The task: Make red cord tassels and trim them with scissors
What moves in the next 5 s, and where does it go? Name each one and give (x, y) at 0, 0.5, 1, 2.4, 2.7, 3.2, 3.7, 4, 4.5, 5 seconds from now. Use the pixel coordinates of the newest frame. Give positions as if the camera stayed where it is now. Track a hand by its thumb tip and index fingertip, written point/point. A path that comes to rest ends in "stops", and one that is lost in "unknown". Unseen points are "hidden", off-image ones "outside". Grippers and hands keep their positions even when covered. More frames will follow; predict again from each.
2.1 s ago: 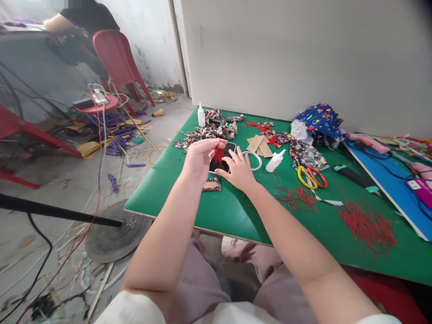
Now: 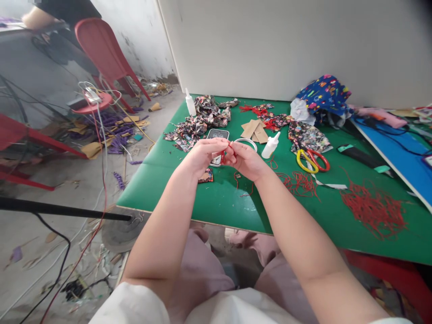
red cord tassel bundle: (225, 155) (226, 150) stops
left hand: (229, 145)/(232, 153) (226, 136)/(230, 143) (230, 136)/(232, 138) (229, 135)/(230, 136) (223, 132)/(224, 133) (233, 136)/(234, 138) (224, 131)/(227, 134) (224, 131)/(226, 133) (221, 129)/(222, 131) (229, 135)/(231, 138)
right hand: (232, 141)/(232, 154) (229, 143)/(226, 150) (223, 146)/(220, 142) (225, 146)/(221, 147) (225, 154)/(220, 150) (225, 148)/(220, 149) (224, 155)/(218, 158) (229, 143)/(221, 143) (221, 157)/(220, 163) (227, 144)/(220, 144)

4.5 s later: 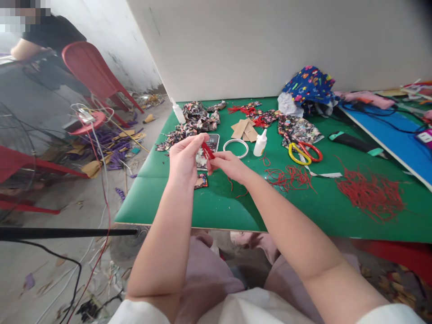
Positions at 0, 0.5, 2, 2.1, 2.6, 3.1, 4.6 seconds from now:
left hand: (204, 135)/(206, 137) (213, 140)/(216, 142) (207, 137)/(208, 134) (209, 138)/(210, 135) (213, 139)/(216, 139) (208, 137)/(210, 138) (218, 143)/(221, 143)
right hand: (210, 161)/(209, 168) (214, 148)/(207, 149) (214, 156)/(207, 156) (217, 150)/(208, 148) (211, 150)/(207, 152) (218, 142)/(208, 148) (213, 149)/(212, 159)

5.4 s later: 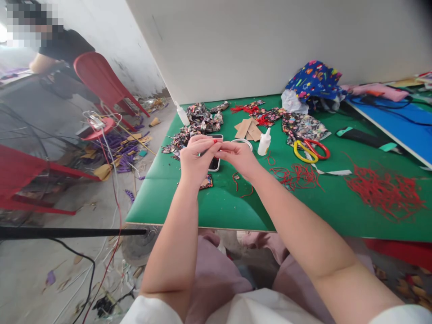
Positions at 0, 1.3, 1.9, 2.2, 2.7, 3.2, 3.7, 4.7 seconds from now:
red cord tassel bundle: (217, 144) (221, 166) (219, 162) (218, 152) (221, 154) (219, 154) (216, 152) (213, 157)
left hand: (219, 145)/(223, 141) (224, 157)/(228, 159) (221, 150)/(226, 153) (217, 140)/(223, 140) (222, 140)/(226, 139) (222, 144)/(224, 144) (214, 140)/(216, 139) (210, 143)/(214, 145)
right hand: (215, 154)/(210, 145) (225, 153)/(220, 151) (221, 146)/(217, 148) (222, 142)/(217, 144) (219, 146)/(216, 151) (216, 148)/(220, 159) (216, 157)/(218, 163) (213, 164)/(215, 170)

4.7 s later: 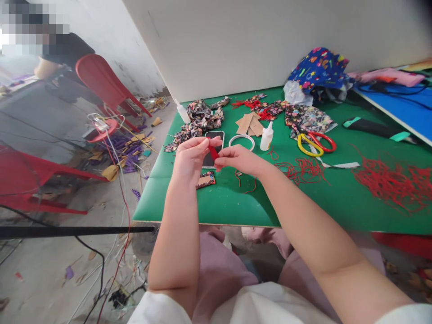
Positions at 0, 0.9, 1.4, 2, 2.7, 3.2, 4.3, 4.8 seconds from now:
red cord tassel bundle: (214, 154) (221, 160) (217, 158) (220, 150) (222, 148) (220, 148) (212, 142) (220, 147)
left hand: (210, 140)/(214, 142) (220, 155)/(222, 158) (220, 152)/(223, 158) (217, 148)/(219, 158) (224, 152)/(226, 143) (220, 150)/(222, 150) (207, 139)/(207, 137) (223, 142)/(222, 140)
right hand: (214, 161)/(216, 167) (218, 152)/(210, 150) (219, 148)/(217, 152) (221, 146)/(219, 150) (223, 146)/(221, 149) (222, 146)/(222, 150) (227, 140)/(226, 145) (224, 138)/(219, 132)

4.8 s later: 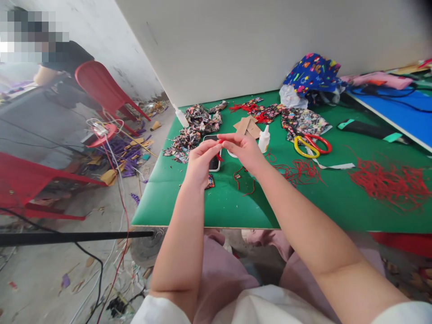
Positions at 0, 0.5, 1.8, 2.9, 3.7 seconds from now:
red cord tassel bundle: (219, 150) (221, 150) (223, 146) (229, 150) (231, 149)
left hand: (221, 146)/(220, 144) (224, 140)/(227, 139) (228, 136)/(228, 137) (235, 138)/(235, 141) (236, 137)/(238, 140)
right hand: (222, 142)/(217, 136) (221, 149)/(218, 148) (238, 167)/(236, 168) (245, 145)/(240, 142) (245, 147)/(241, 143)

